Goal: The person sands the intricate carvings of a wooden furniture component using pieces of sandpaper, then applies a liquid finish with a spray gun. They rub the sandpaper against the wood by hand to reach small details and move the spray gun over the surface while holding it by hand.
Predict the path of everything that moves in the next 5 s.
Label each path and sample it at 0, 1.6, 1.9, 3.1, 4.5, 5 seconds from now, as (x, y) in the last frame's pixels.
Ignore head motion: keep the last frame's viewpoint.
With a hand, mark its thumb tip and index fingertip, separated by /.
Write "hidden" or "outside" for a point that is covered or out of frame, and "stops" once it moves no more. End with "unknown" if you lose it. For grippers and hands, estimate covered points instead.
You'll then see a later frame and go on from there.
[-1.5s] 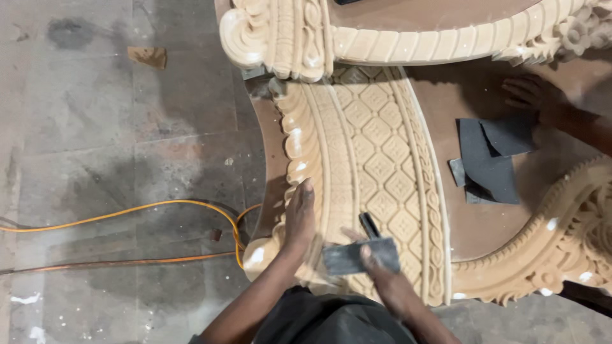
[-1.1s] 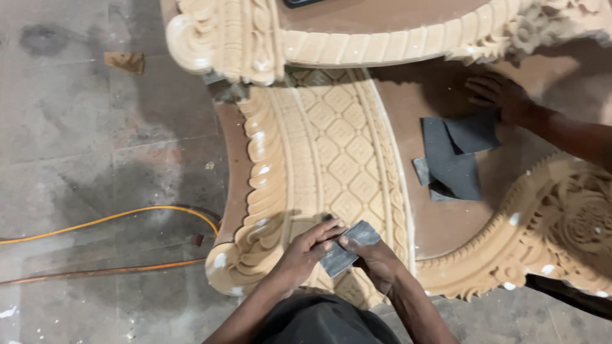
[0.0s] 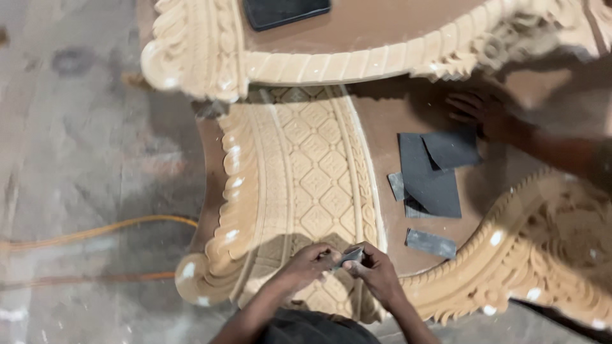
metal spray gun with orange hose: hidden hidden hidden (566, 195) (252, 255) (254, 142)
small rolled grey sandpaper piece: (350, 257) (342, 251) (447, 264) (480, 254) hidden (241, 205)
left hand: (334, 254)/(337, 259) (341, 263)/(331, 259) (435, 263)/(440, 249) (477, 251)/(474, 246) (223, 238)/(214, 222) (238, 223)/(238, 209)
right hand: (345, 261)/(346, 253) (605, 258)/(609, 256) outside (580, 215)/(587, 180) (268, 292)/(279, 269) (274, 171)/(281, 152)

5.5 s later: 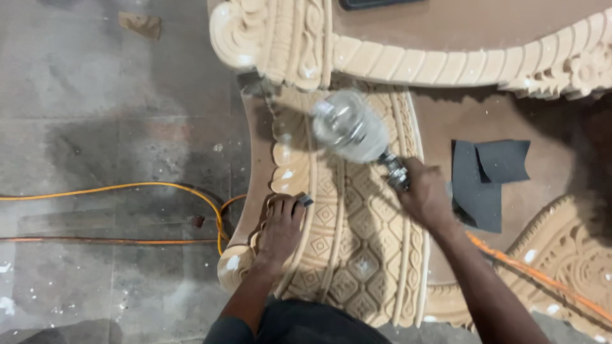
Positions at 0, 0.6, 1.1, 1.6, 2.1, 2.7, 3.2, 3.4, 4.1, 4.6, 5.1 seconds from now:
metal spray gun with orange hose: (363, 139) (466, 179) (412, 262) (394, 210) (376, 122) (327, 104) (362, 203) (415, 202) (532, 212) (547, 214) (579, 213)
small rolled grey sandpaper piece: (305, 200) (303, 197) (314, 212) (294, 230) (240, 238) (216, 234) (229, 226) (244, 225) (341, 229) (374, 206) (388, 199)
left hand: (296, 219)/(299, 204) (295, 214)/(299, 200) (304, 226)/(308, 215) (288, 246)/(289, 233) (239, 253)/(235, 242) (219, 252)/(212, 242) (233, 240)/(228, 234) (246, 241)/(241, 234) (333, 242)/(335, 232) (366, 219)/(369, 208) (384, 198)/(383, 196)
right hand: (387, 176)/(397, 166) (468, 215)/(473, 237) (430, 294)/(427, 306) (396, 250)/(386, 260) (360, 161)/(353, 166) (311, 155)/(312, 157) (366, 239)/(360, 244) (413, 240)/(398, 246) (509, 243)/(501, 235) (537, 239)/(523, 229) (588, 219)/(578, 215)

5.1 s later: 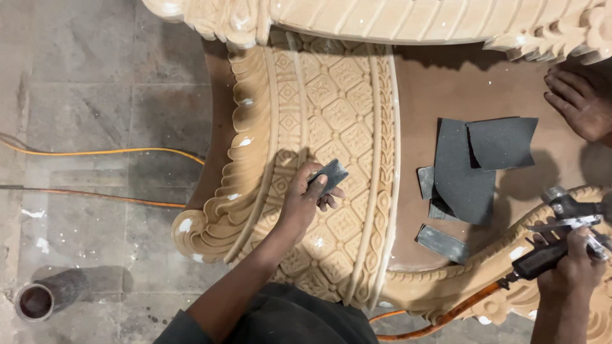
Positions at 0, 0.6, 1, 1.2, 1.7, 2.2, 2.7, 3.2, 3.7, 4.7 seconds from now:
metal spray gun with orange hose: (579, 222) (546, 221) stops
small rolled grey sandpaper piece: (329, 177) (354, 186) (362, 212) (323, 211) (255, 220) (224, 217) (193, 235) (190, 235) (188, 235) (220, 225)
left hand: (323, 175)/(326, 172) (349, 189)/(353, 190) (351, 216)/(354, 211) (301, 212)/(311, 212) (226, 227)/(241, 222) (188, 205)/(204, 201) (174, 217)/(185, 212) (179, 224)/(191, 215) (176, 232)/(188, 218) (208, 222)/(214, 215)
right hand: (581, 231)/(571, 225) (571, 247)/(607, 264) (379, 200)/(357, 188) (349, 201)/(330, 188) (283, 219)/(277, 197) (250, 229)/(246, 222) (213, 230)/(205, 233) (216, 229)/(207, 231) (204, 237)/(210, 230) (224, 236)/(237, 219)

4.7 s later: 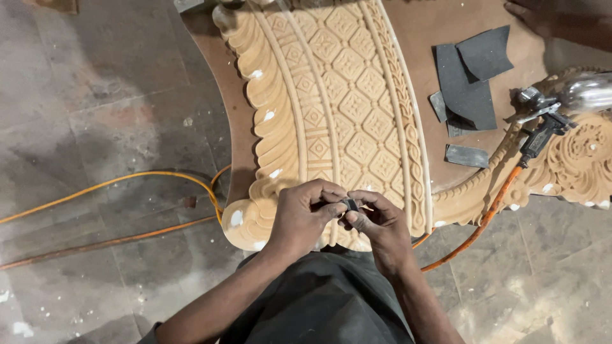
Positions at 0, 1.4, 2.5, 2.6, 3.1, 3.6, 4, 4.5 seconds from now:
flat grey sandpaper piece: (467, 157) (413, 193) (359, 236) (364, 235) (377, 271) (383, 261) (388, 272) (376, 281)
small rolled grey sandpaper piece: (349, 205) (419, 162) stops
left hand: (342, 205)/(344, 196) (446, 206)/(437, 198) (372, 251)/(367, 245) (367, 278)/(370, 258) (396, 285)/(390, 287) (400, 277)/(398, 278) (408, 282)/(405, 284) (396, 286)/(399, 291)
right hand: (350, 217)/(350, 199) (446, 223)/(439, 194) (379, 245)/(372, 253) (380, 262)/(381, 242) (394, 303)/(399, 285) (400, 291)/(409, 276) (405, 304)/(411, 282) (406, 299)/(413, 286)

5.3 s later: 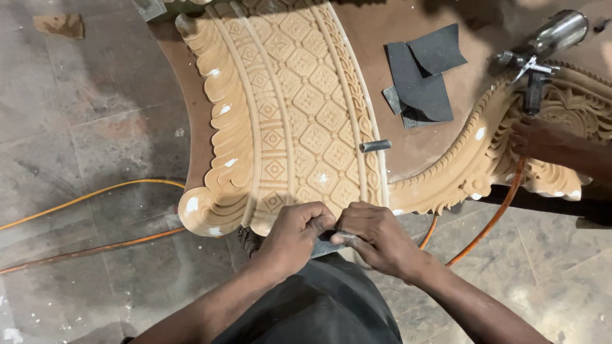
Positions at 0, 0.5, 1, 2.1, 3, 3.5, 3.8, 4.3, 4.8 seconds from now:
flat grey sandpaper piece: (327, 244) (326, 235) (260, 215) hidden hidden hidden hidden hidden hidden
narrow dark sandpaper strip: hidden (361, 235) (324, 259) (293, 221) (292, 212) (274, 214) (302, 207) (274, 203) (288, 208)
left hand: (331, 218)/(330, 227) (337, 239)/(336, 228) (263, 195)/(256, 191) (249, 191)/(253, 180) (253, 180)/(252, 174) (254, 182)/(253, 174) (252, 187)/(255, 174) (253, 186)/(253, 173) (248, 185)/(251, 171)
right hand: (334, 244)/(343, 235) (351, 249)/(355, 235) (326, 257)/(325, 247) (294, 227)/(289, 209) (288, 212)/(283, 205) (273, 212)/(269, 205) (293, 207)/(291, 199) (272, 202)/(267, 197) (292, 208)/(285, 202)

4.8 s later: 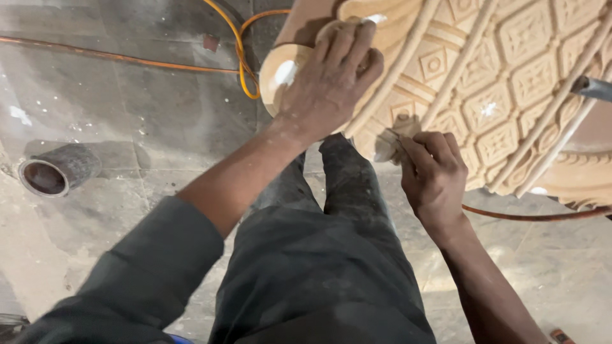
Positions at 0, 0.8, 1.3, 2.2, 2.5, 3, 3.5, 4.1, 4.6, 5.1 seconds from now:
narrow dark sandpaper strip: (402, 148) (451, 141) (415, 107) (416, 121) (441, 127) (407, 102) (433, 108) (456, 86) (422, 67) (414, 67)
left hand: (352, 68)/(373, 46) (360, 75)/(375, 53) (365, 78)/(381, 63) (364, 83)/(381, 65) (367, 79)/(382, 62) (366, 80)/(376, 59) (369, 77)/(375, 60) (374, 93)/(398, 37) (375, 95)/(398, 37) (371, 85)/(394, 18)
right hand: (407, 150)/(404, 139) (424, 139)/(435, 124) (404, 106)/(410, 96) (406, 110)/(407, 101) (431, 118)/(428, 103) (406, 91)/(406, 88) (421, 104)/(426, 94) (434, 77)/(438, 73) (409, 61)/(412, 50) (410, 55)/(407, 52)

